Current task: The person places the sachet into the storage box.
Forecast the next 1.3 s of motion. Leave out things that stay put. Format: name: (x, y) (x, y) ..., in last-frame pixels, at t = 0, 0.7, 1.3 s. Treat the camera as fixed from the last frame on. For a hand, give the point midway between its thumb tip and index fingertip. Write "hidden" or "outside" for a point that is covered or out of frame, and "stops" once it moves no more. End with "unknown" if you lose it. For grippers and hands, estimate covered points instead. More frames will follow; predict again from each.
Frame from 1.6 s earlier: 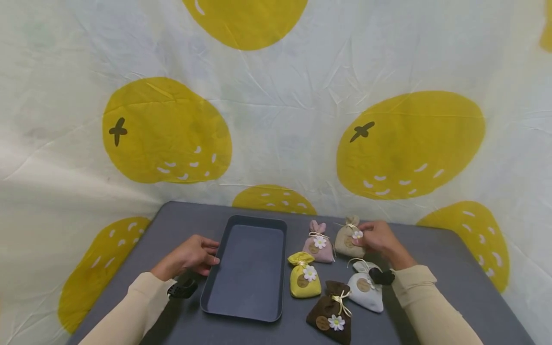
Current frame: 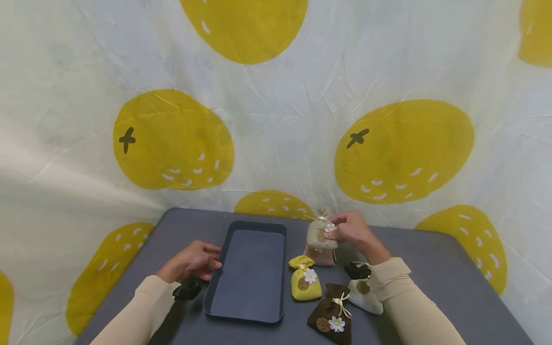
beige sachet: (321, 233) (299, 232) (283, 232)
right hand: (331, 232) (309, 232) (292, 233)

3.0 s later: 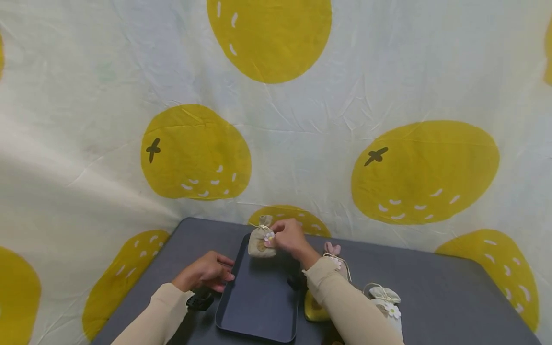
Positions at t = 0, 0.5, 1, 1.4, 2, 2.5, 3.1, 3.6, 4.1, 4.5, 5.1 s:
white sachet: (386, 309) (386, 309) (386, 309) (386, 309) (386, 309) (386, 309) (386, 309) (385, 320) (385, 320) (384, 321) (386, 303)
right hand: (271, 241) (266, 242) (264, 243) (265, 246) (276, 231) (324, 228) (381, 280) (397, 312) (399, 313) (395, 312) (398, 295)

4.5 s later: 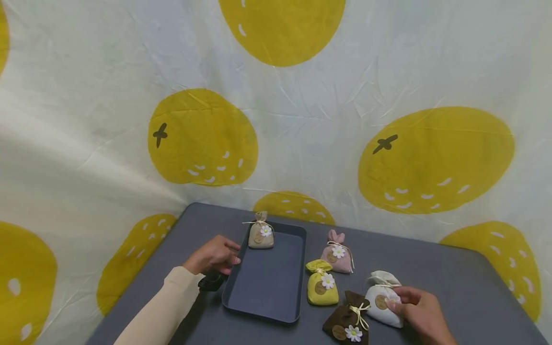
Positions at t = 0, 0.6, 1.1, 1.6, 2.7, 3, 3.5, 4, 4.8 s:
white sachet: (384, 302) (384, 283) (375, 265) (355, 252) (319, 227) (310, 223) (296, 220) (291, 222) (290, 224)
right hand: (397, 299) (401, 283) (391, 265) (370, 251) (332, 228) (322, 224) (310, 220) (303, 222) (302, 224)

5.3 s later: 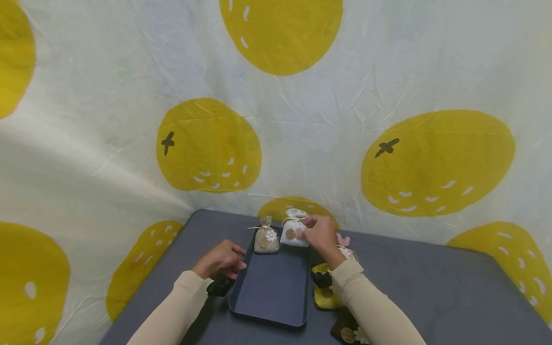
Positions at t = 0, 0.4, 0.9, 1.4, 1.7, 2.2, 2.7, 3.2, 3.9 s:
right hand: (306, 231) (305, 233) (302, 236) (303, 238) (306, 241) (316, 240) (363, 269) (391, 333) (368, 332)

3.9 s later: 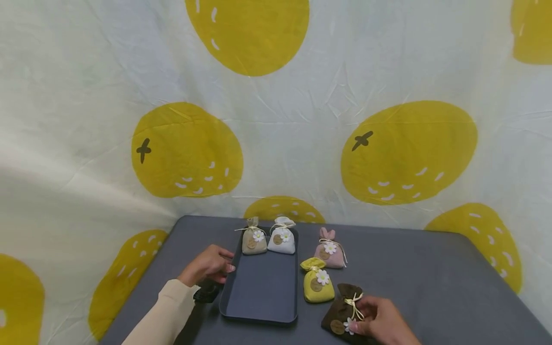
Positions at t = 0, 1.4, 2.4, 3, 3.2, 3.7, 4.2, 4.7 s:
dark brown sachet: (344, 314) (336, 292) (309, 271) (293, 266) (288, 263) (272, 264) (262, 264) (254, 258)
right hand: (358, 318) (351, 297) (323, 272) (307, 265) (301, 262) (288, 260) (278, 259) (269, 256)

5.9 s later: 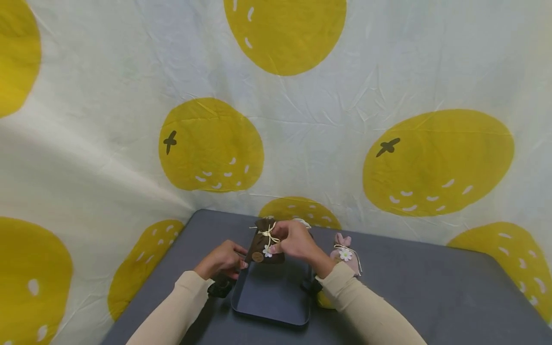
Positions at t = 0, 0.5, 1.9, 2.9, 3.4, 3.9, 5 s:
right hand: (275, 246) (274, 245) (272, 252) (299, 245) (343, 243) (352, 256) (354, 249)

